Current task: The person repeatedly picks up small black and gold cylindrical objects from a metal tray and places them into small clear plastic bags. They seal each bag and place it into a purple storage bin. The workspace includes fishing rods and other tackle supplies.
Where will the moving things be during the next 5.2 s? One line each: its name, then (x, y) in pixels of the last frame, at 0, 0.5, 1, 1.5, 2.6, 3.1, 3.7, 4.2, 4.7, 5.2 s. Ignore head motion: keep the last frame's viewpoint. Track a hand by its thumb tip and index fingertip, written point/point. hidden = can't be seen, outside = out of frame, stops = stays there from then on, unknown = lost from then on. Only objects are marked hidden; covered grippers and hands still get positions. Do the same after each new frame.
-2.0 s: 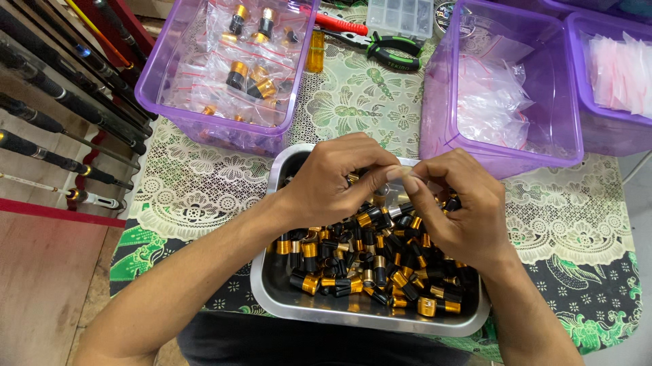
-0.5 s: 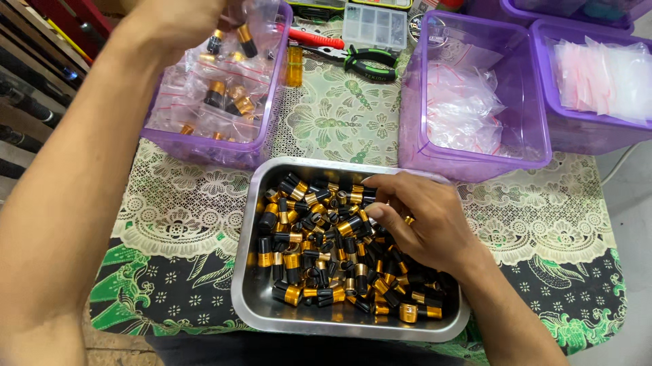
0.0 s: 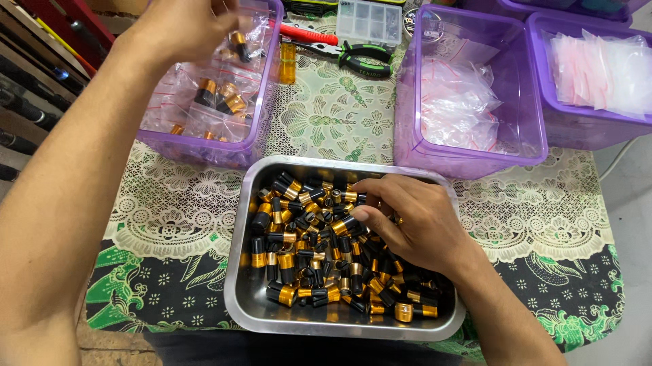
clear zip bag containing a black and gold cap: (239, 46) (248, 59) (246, 53) stops
small clear zip bag: hidden hidden hidden hidden (445, 129) (356, 184) (368, 189) (369, 207) (377, 193) (367, 187)
left hand: (240, 22)/(235, 28) (246, 45)/(253, 32) (376, 130)/(375, 112) (353, 159)/(355, 156) (349, 139)/(372, 153) (367, 176)/(378, 166) (374, 193)/(369, 193) (380, 204)/(382, 208) (375, 185)/(384, 189) (386, 209)/(389, 150)
right hand: (356, 211)/(359, 189) (353, 211)/(356, 194) (353, 209)/(359, 196) (385, 172)/(384, 164) (450, 117)/(449, 116) (384, 167)/(391, 142) (375, 191)/(372, 176) (390, 183)/(400, 201) (407, 184)/(402, 162) (389, 185)/(395, 182)

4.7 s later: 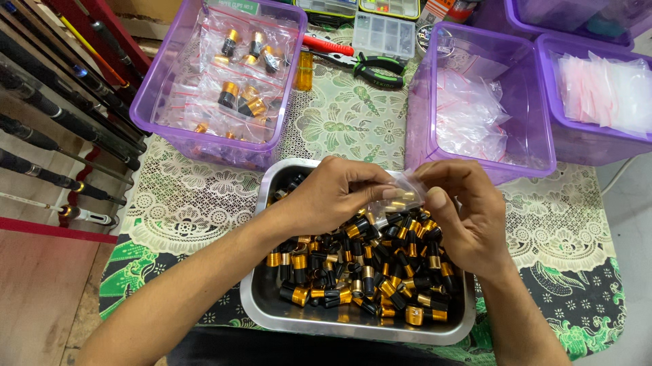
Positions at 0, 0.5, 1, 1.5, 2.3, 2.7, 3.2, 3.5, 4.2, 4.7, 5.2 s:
small clear zip bag: (397, 197) (387, 191) (388, 199) (389, 196) (390, 193) (366, 163) (358, 158) (355, 164) (355, 175) (368, 188) (371, 196)
black and gold cylindrical cap: hidden hidden hidden hidden hidden hidden hidden hidden hidden (442, 155) (384, 189)
left hand: (396, 189)/(403, 193) (405, 213)/(411, 156) (406, 211)/(409, 174) (404, 201)/(411, 183) (397, 199)/(407, 174) (393, 180)/(392, 144) (378, 144)/(385, 129) (368, 133)/(389, 136) (371, 133)/(398, 156) (379, 163)/(411, 167) (380, 174)/(407, 195)
right hand: (428, 189)/(422, 168) (409, 189)/(415, 187) (390, 211)/(387, 192) (371, 229)/(387, 223) (381, 232)/(379, 192) (418, 194)/(416, 170) (364, 233)/(357, 216) (363, 246)/(353, 224) (360, 247)/(353, 224) (444, 170)/(463, 142) (409, 183)/(409, 153)

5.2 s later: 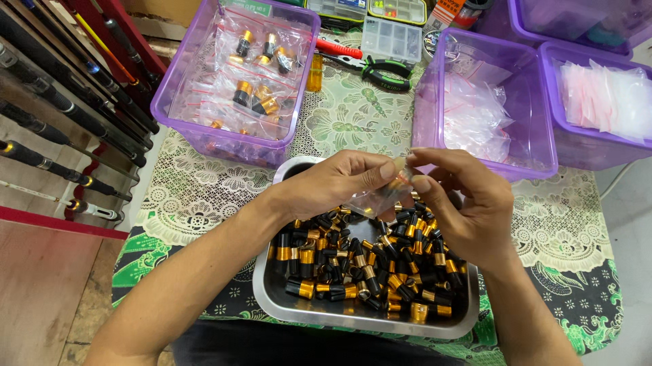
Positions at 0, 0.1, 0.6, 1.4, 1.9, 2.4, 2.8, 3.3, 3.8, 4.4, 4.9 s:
small clear zip bag: (381, 193) (382, 193) (395, 185) (412, 184) (414, 185) (411, 192) (403, 186) (410, 181) (313, 59) (256, 48) (254, 49)
black and gold cylindrical cap: (394, 186) (380, 200) (392, 191) (410, 191) (411, 193) (400, 193) (391, 192) (397, 187) (303, 76) (249, 56) (249, 60)
left hand: (392, 171)/(415, 193) (394, 169)/(420, 189) (410, 209)/(422, 194) (408, 178)/(413, 172) (410, 176)/(417, 176) (413, 179)/(427, 178) (407, 168)/(417, 171) (407, 170)/(413, 169) (311, 25)/(306, 24) (245, 24)/(246, 12) (293, 89)/(272, 50)
right hand: (418, 181)/(418, 153) (418, 181)/(420, 158) (412, 183)/(413, 180) (430, 184)/(435, 175) (430, 184)/(441, 173) (415, 186)/(415, 185) (423, 185)/(424, 185) (432, 182)/(434, 180) (424, 194)/(426, 181) (415, 200)/(419, 184) (406, 205)/(409, 193)

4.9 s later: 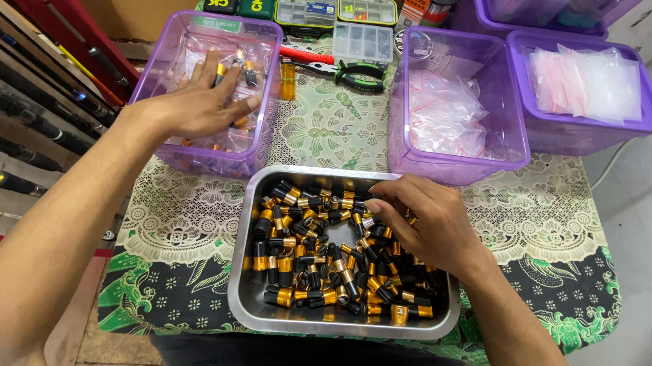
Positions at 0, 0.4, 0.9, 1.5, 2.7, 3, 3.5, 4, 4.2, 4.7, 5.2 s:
small clear zip bag: hidden hidden hidden hidden (447, 88) (436, 115) (334, 185) (345, 197) (343, 197) (339, 200) (341, 203)
left hand: (257, 100)/(238, 64) (259, 105)/(229, 55) (257, 92)/(231, 44) (348, 175)/(350, 152) (342, 180)/(336, 166) (335, 169)/(339, 167) (334, 177)/(357, 178) (346, 198)/(340, 212) (346, 200)/(338, 213) (347, 202)/(326, 215) (343, 206)/(341, 211)
right hand: (372, 205)/(375, 193) (369, 206)/(371, 194) (369, 205)/(372, 193) (375, 196)/(375, 188) (463, 84)/(465, 84) (457, 108)/(451, 112) (358, 195)/(364, 169) (363, 206)/(369, 191) (366, 207)/(371, 187) (364, 209)/(371, 196) (360, 205)/(365, 196)

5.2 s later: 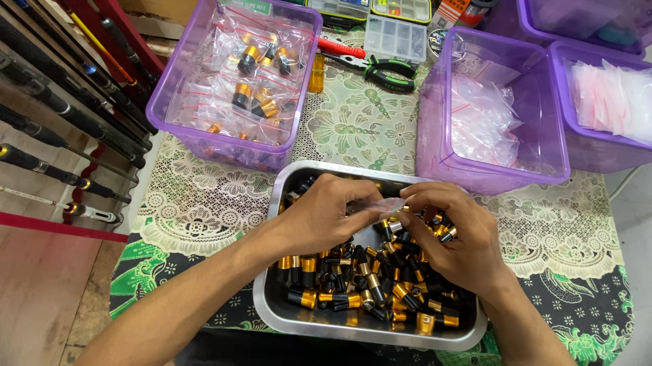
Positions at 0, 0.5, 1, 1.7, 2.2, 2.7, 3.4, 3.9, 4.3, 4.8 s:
small clear zip bag: (379, 207) (384, 210) (384, 203) (377, 203) (375, 204) (367, 181) (357, 169) (352, 165) (353, 168) (356, 178)
left hand: (381, 210)/(377, 216) (385, 212)/(381, 215) (398, 224)/(401, 177) (396, 223)/(400, 178) (394, 216)/(400, 185) (389, 205)/(387, 158) (375, 187)/(374, 155) (371, 181)/(368, 151) (373, 189)/(369, 151) (378, 198)/(374, 155)
right hand: (400, 211)/(409, 202) (396, 214)/(400, 209) (408, 203)/(405, 201) (386, 231)/(381, 202) (384, 235)/(380, 197) (403, 215)/(404, 191) (360, 257)/(351, 244) (308, 268)/(304, 253) (285, 271)/(290, 244) (383, 258)/(384, 210)

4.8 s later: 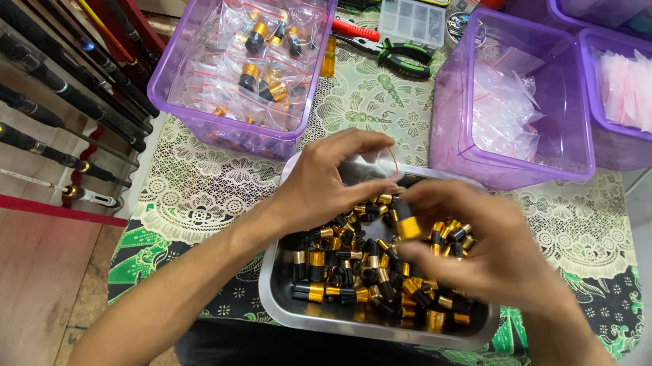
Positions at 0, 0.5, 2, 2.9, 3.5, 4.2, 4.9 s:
small clear zip bag: (371, 168) (384, 184) (423, 184) (423, 191) (422, 195) (423, 192) (256, 41)
black and gold cylindrical cap: (405, 220) (421, 182) (410, 200) (422, 196) (420, 200) (418, 198) (252, 53)
left hand: (393, 190)/(391, 145) (403, 208)/(406, 164) (428, 179)/(428, 177) (429, 184)/(434, 183) (432, 179)/(439, 183) (429, 180)/(434, 178) (259, 4)/(253, 9)
right hand: (398, 254)/(400, 203) (431, 194)/(420, 168) (448, 185)/(446, 171) (434, 189)/(436, 183) (431, 184)/(433, 185) (444, 184)/(453, 191) (443, 189)/(451, 196)

